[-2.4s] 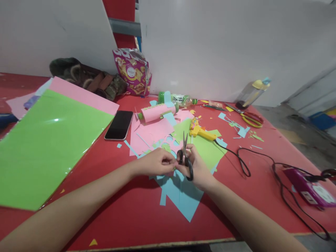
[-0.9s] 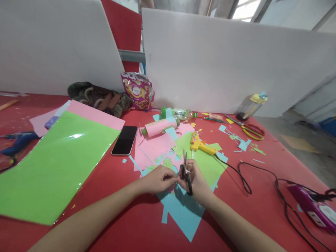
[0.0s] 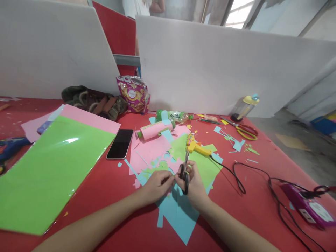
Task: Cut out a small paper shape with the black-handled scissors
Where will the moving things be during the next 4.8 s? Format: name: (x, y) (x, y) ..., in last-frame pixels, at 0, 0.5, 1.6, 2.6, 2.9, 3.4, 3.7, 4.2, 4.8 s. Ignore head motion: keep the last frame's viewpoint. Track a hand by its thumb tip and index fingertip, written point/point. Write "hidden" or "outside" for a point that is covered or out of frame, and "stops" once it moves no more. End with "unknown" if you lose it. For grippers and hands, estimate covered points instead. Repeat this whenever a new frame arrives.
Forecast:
black-handled scissors: (185, 172) (185, 173) (178, 176) (178, 175) (178, 175) (178, 175) stops
small green paper piece: (174, 176) (174, 177) (173, 159) (173, 161) (174, 161) (173, 161) stops
left hand: (174, 176)/(170, 189) (174, 177)/(167, 188) (171, 159)/(164, 168) (171, 162)/(165, 172) stops
right hand: (174, 178)/(184, 167) (173, 178)/(184, 169) (181, 183)/(177, 177) (180, 180)/(178, 175) (180, 180)/(177, 175) (179, 182)/(177, 175) (179, 183)/(177, 176) stops

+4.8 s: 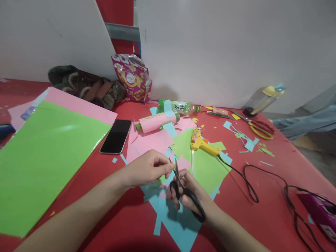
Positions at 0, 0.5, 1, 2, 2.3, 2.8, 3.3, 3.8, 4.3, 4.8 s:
left hand: (175, 167)/(167, 179) (174, 169)/(165, 181) (174, 168)/(165, 179) (176, 169)/(165, 179) (175, 168)/(166, 179) (177, 168)/(169, 180) (175, 170)/(167, 181) (177, 167)/(171, 181) (180, 167)/(173, 182) (179, 167)/(175, 183)
right hand: (184, 198)/(178, 184) (183, 197)/(177, 183) (184, 196)/(179, 183) (183, 195)/(178, 183) (184, 195)/(178, 183) (187, 195)/(178, 182) (185, 195)/(179, 183) (186, 193)/(179, 182) stops

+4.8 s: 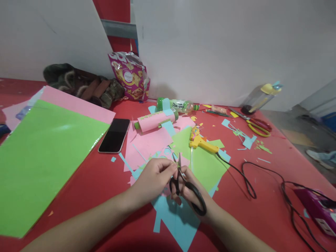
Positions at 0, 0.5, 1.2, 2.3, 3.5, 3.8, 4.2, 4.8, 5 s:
black-handled scissors: (182, 180) (182, 183) (182, 185) (182, 186) (182, 188) (181, 185) (186, 175) (177, 170) (175, 172)
small green paper piece: (178, 165) (179, 166) (179, 168) (179, 170) (179, 172) (178, 170) (175, 162) (175, 162) (176, 165)
left hand: (178, 165)/(174, 180) (178, 166)/(173, 184) (179, 167)/(172, 187) (177, 170)/(171, 189) (177, 173)/(172, 191) (175, 171)/(170, 188) (174, 162)/(172, 176) (174, 161)/(175, 170) (175, 163)/(176, 173)
right hand: (187, 189)/(180, 180) (186, 192)/(178, 180) (184, 192)/(179, 184) (182, 194)/(178, 184) (181, 194)/(177, 183) (178, 192)/(176, 182) (177, 174)/(182, 168) (177, 177)/(175, 168) (179, 172)/(176, 169)

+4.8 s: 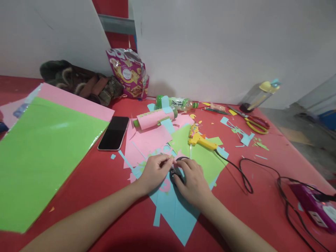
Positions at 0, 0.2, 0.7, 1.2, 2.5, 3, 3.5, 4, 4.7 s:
black-handled scissors: (176, 167) (175, 168) (175, 168) (175, 168) (175, 168) (170, 167) (175, 165) (173, 165) (168, 172)
small green paper piece: (174, 159) (175, 161) (178, 166) (177, 165) (157, 146) (153, 144) (147, 140) (148, 141) (153, 146)
left hand: (173, 158)/(175, 167) (174, 160)/(175, 169) (177, 168)/(172, 180) (175, 165)/(176, 172) (155, 147)/(156, 150) (150, 143)/(151, 147) (145, 139)/(146, 143) (145, 139)/(145, 143) (151, 146)/(152, 149)
right hand: (176, 174)/(174, 164) (178, 169)/(175, 165) (182, 166)/(179, 164) (182, 166)/(180, 170) (179, 166)/(180, 169) (170, 176)/(169, 179) (150, 179)/(150, 180) (150, 167)/(155, 160) (181, 160)/(179, 163)

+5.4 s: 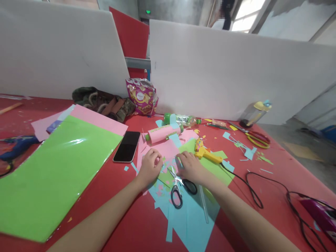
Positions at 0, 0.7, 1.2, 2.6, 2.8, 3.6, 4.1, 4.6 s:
small green paper piece: (163, 160) (163, 158) (170, 160) (171, 160) (171, 160) (171, 162) (169, 158) (168, 159)
pink paper scrap: (184, 168) (181, 163) (185, 152) (176, 158) (176, 160) (175, 164) (172, 159) (170, 161)
left hand: (161, 157)/(161, 162) (160, 157)/(161, 161) (169, 161)/(169, 166) (170, 160)/(167, 156) (171, 162)/(169, 160) (173, 164)/(169, 167) (169, 159)/(166, 163) (169, 157)/(165, 162)
right hand: (179, 171)/(177, 158) (182, 171)/(178, 169) (184, 149)/(186, 145) (173, 157)/(174, 159) (173, 157)/(177, 162) (171, 160)/(175, 165) (172, 160)/(171, 160) (171, 162)/(170, 163)

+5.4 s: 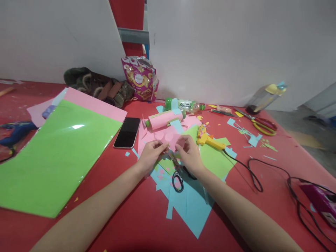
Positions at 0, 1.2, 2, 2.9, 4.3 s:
pink paper scrap: (173, 141) (177, 143) (182, 144) (180, 146) (171, 147)
left hand: (170, 141)/(166, 148) (171, 144)/(168, 151) (168, 143)/(170, 147) (174, 148)/(172, 153) (171, 146)/(162, 154)
right hand: (177, 145)/(178, 141) (175, 146)/(178, 142) (177, 146)/(184, 138) (175, 149)/(180, 139) (174, 145)/(175, 148)

